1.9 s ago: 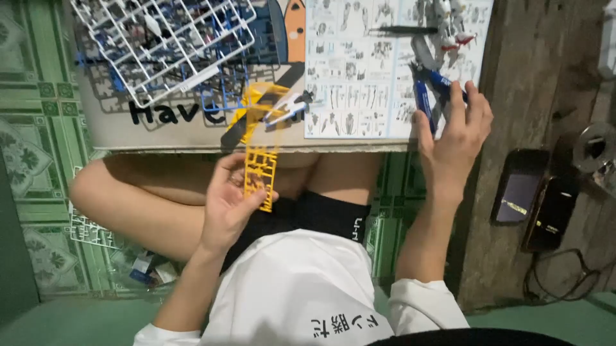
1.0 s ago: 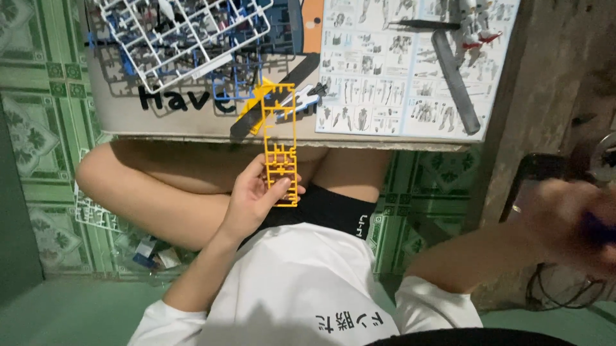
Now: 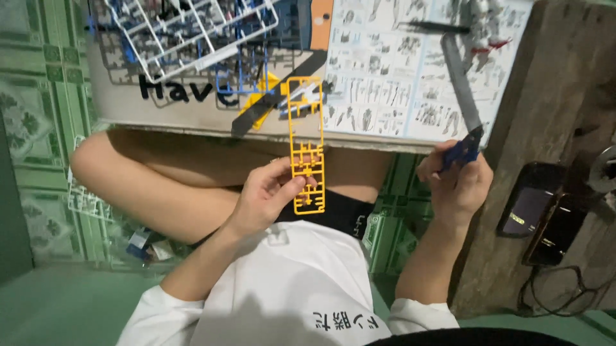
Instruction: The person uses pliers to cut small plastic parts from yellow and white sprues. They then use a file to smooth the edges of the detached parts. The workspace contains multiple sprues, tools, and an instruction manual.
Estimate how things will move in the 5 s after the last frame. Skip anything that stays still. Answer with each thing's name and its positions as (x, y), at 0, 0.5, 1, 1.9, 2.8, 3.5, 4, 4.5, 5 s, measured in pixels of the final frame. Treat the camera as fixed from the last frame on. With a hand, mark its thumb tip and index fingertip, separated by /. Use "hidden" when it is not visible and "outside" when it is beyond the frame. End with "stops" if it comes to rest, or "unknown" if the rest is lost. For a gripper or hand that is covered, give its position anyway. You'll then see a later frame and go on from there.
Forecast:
yellow plastic sprue: (307, 146) (323, 152) (327, 150) (334, 145) (338, 151) (346, 151) (349, 150) (353, 150) (374, 154)
blue-handled cutting pliers: (462, 152) (455, 157) (447, 170) (432, 179) (431, 176) (422, 177) (424, 176) (418, 180) (406, 187)
left hand: (305, 180)/(311, 159) (326, 192)/(330, 164) (324, 177)/(329, 164) (335, 172)/(336, 160) (331, 166)/(341, 163) (337, 165)/(348, 164) (340, 166)/(350, 165) (346, 169)/(354, 166) (364, 185)/(370, 169)
right hand: (483, 163)/(441, 145) (475, 167)/(442, 143) (434, 171)/(427, 159) (414, 184)/(411, 185) (423, 177)/(410, 179) (408, 179)/(406, 166) (409, 176)/(405, 167) (400, 181)/(398, 175) (393, 194)/(382, 186)

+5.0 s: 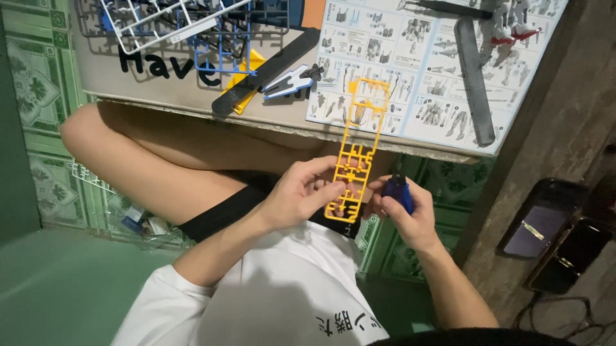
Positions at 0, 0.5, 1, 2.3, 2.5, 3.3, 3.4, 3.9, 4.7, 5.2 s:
yellow plastic sprue: (358, 152) (362, 168) (350, 159) (316, 140) (317, 136) (328, 141) (329, 140) (337, 142) (343, 149) (351, 156)
blue-handled cutting pliers: (397, 191) (400, 191) (396, 186) (397, 183) (397, 182) (392, 178) (391, 180) (392, 183) (383, 183) (382, 195)
left hand: (342, 186)/(353, 169) (344, 217)/(354, 195) (335, 200)/(345, 178) (315, 159)/(316, 164) (314, 152)/(318, 158) (323, 158)/(326, 154) (324, 159)/(327, 153) (328, 168)/(336, 155) (332, 174)/(341, 161) (337, 180)/(347, 169)
right hand: (380, 198)/(371, 187) (386, 196)/(377, 186) (380, 193)/(373, 179) (384, 190)/(375, 183) (384, 187)/(374, 182) (386, 179)/(370, 184) (385, 181)/(370, 183) (383, 184)/(368, 185) (388, 186)/(363, 182) (375, 198)/(366, 185)

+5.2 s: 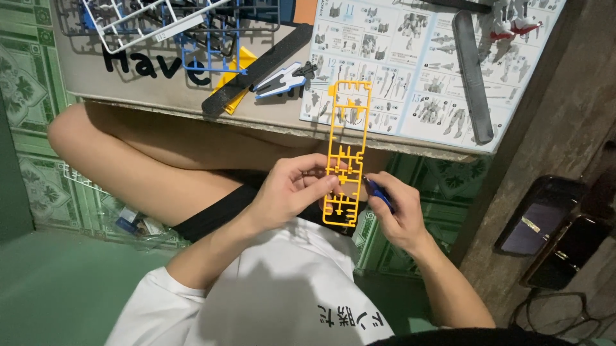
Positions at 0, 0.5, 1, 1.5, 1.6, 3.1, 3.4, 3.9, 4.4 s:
yellow plastic sprue: (346, 154) (337, 146) (334, 144) (341, 139) (342, 139) (364, 151) (370, 153) stops
blue-handled cutting pliers: (378, 193) (388, 182) (388, 177) (382, 178) (380, 177) (380, 194) (385, 194) stops
left hand: (333, 179)/(343, 167) (323, 172)/(332, 163) (321, 171)/(332, 158) (327, 168)/(337, 159) (327, 169)/(337, 159) (352, 174)/(358, 172) (357, 179)/(363, 174) (362, 188)/(367, 176) (360, 190)/(364, 178)
right hand: (372, 197)/(362, 183) (408, 178)/(366, 176) (410, 169)/(367, 173) (402, 170)/(362, 176) (400, 173)/(363, 176) (373, 197)/(373, 165) (380, 198)/(377, 165) stops

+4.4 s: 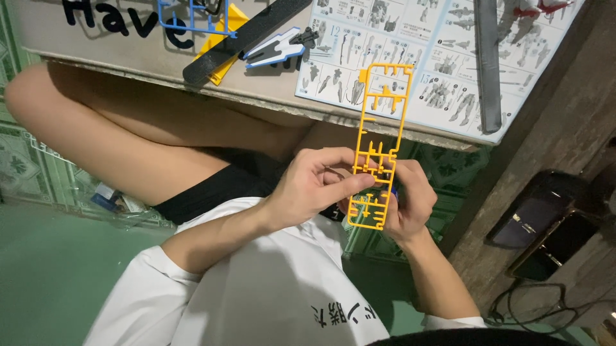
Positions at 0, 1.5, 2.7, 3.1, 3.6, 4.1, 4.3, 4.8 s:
yellow plastic sprue: (379, 147) (374, 157) (325, 95) (343, 154) (370, 195) (398, 197) stops
blue-handled cutting pliers: (393, 192) (393, 196) (444, 165) (475, 121) (487, 158) (417, 204) (411, 208) (408, 202)
left hand: (366, 183)/(369, 170) (354, 198)/(362, 184) (339, 136)/(350, 145) (295, 246)/(297, 252) (343, 204)/(353, 172) (370, 204)/(379, 174) (368, 205)/(381, 176) (369, 213)/(385, 180)
right hand: (384, 192)/(385, 156) (380, 206)/(381, 154) (419, 182)/(409, 160) (429, 138)/(429, 125) (473, 172)/(473, 124) (382, 214)/(417, 152) (379, 221)/(415, 150) (378, 214)/(416, 147)

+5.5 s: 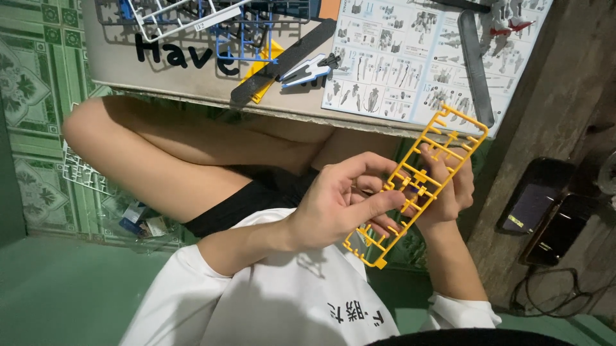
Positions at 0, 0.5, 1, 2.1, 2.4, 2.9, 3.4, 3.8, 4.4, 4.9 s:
yellow plastic sprue: (416, 185) (417, 188) (412, 165) (427, 163) (434, 166) (439, 173) (442, 173) (446, 179) (440, 174) (439, 173)
blue-handled cutting pliers: (416, 190) (416, 192) (413, 176) (465, 136) (434, 173) (431, 178) (427, 180) (427, 177) (421, 173) (420, 170)
left hand: (397, 204)/(402, 175) (398, 208)/(403, 179) (390, 178)/(395, 153) (387, 166)/(389, 156) (399, 162)/(397, 161) (399, 167)/(401, 166) (403, 169)/(402, 175) stops
right hand: (402, 193)/(425, 147) (404, 170)/(419, 154) (387, 183)/(408, 140) (462, 143)/(451, 119) (411, 172)/(422, 129) (413, 179)/(421, 136) (410, 180)/(423, 138) (408, 176)/(423, 140) (407, 179)/(421, 143) (404, 182)/(420, 141)

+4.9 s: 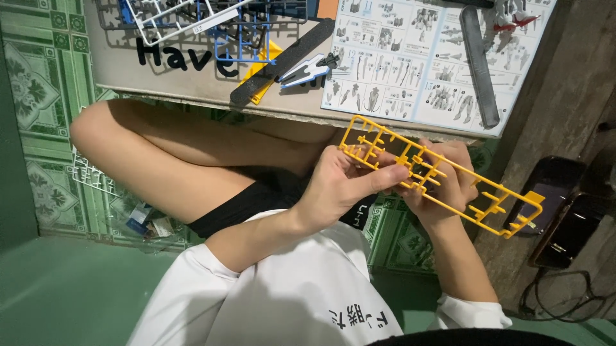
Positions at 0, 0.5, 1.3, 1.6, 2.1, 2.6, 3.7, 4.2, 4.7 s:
yellow plastic sprue: (438, 175) (439, 176) (445, 178) (443, 179) (441, 176) (401, 147) (328, 111) (341, 111) (360, 110)
blue-handled cutting pliers: (420, 171) (421, 171) (426, 173) (429, 176) (427, 175) (435, 113) (434, 70) stops
left hand: (402, 174)/(403, 174) (400, 172)/(401, 175) (409, 175)/(409, 174) (412, 176)/(411, 174) (408, 174)/(406, 172) (369, 149)/(373, 148) (319, 124)/(322, 125) (329, 121)/(330, 129) (352, 118)/(348, 128)
right hand: (404, 184)/(420, 142) (405, 185)/(423, 142) (409, 185)/(426, 146) (411, 189)/(422, 146) (412, 186)/(420, 149) (420, 116)/(447, 91) (320, 123)/(311, 114) (339, 123)/(337, 119) (360, 116)/(358, 116)

